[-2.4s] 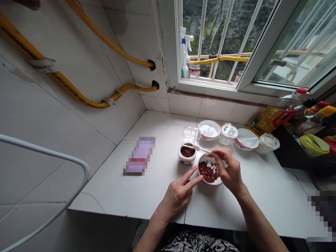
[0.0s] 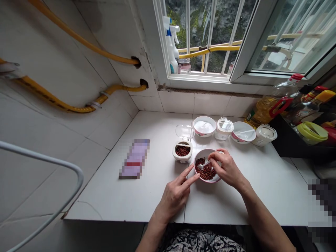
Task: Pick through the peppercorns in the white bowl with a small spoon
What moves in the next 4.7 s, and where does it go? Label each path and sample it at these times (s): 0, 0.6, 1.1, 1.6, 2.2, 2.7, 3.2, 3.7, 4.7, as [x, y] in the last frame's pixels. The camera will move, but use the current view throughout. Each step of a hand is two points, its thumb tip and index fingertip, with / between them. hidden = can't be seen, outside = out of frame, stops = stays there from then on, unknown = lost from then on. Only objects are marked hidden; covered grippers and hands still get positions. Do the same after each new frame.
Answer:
small white plastic spoon: [205, 165] [207, 161] [205, 162] [206, 161] [201, 151] [202, 149] [206, 159] [205, 160] [201, 150]
right hand: [212, 158]/[209, 164] [216, 152]/[215, 156] [212, 155]/[210, 159] [214, 154]/[212, 157] [212, 148]/[211, 149] [215, 150]/[212, 149] [214, 155]/[210, 159] [214, 152]/[213, 155] [214, 152]/[208, 152]

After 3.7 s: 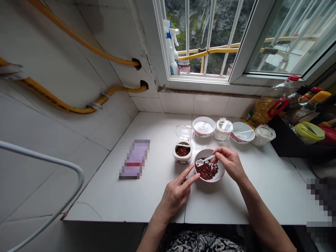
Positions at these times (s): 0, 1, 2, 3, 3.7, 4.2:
small white plastic spoon: [205, 160] [201, 149] [205, 162] [206, 162] [206, 162] [206, 165]
right hand: [214, 152]/[213, 155] [213, 151]/[208, 152] [212, 157]/[210, 162] stops

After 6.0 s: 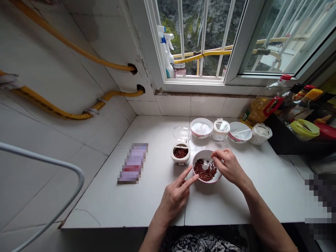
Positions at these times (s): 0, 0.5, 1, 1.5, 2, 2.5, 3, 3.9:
small white plastic spoon: [208, 163] [208, 164] [207, 167] [207, 167] [205, 161] [191, 152] [205, 164] [204, 161]
right hand: [214, 157]/[211, 160] [214, 156]/[212, 161] [212, 159]/[211, 164] [212, 158]/[212, 162] [212, 151]/[211, 154] [202, 156]/[195, 157] [211, 158]/[208, 163] [212, 153]/[212, 155]

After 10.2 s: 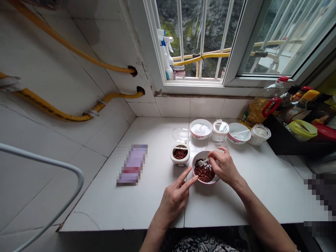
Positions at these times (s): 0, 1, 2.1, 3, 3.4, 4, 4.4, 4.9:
small white plastic spoon: [205, 161] [203, 163] [199, 151] [205, 162] [204, 163] [202, 162] [202, 160] [195, 150]
right hand: [211, 158]/[207, 161] [211, 156]/[210, 158] [210, 152]/[206, 151] [212, 156]/[210, 158] [212, 156]/[210, 158] [209, 155]/[208, 158] [209, 154]/[208, 156] [203, 151]/[201, 151]

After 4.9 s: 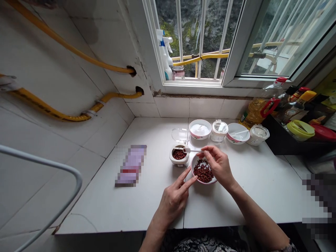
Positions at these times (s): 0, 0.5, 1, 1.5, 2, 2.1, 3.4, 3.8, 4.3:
small white plastic spoon: [194, 150] [203, 158] [204, 164] [204, 166] [204, 164] [204, 163] [207, 161] [209, 162] [209, 167]
right hand: [202, 151]/[200, 151] [213, 154]/[208, 157] [212, 157]/[210, 160] [211, 159]/[209, 162] [211, 156]/[210, 159] [211, 155]/[210, 158] [214, 157]/[210, 161] [216, 158]/[211, 163] [214, 161]/[209, 166]

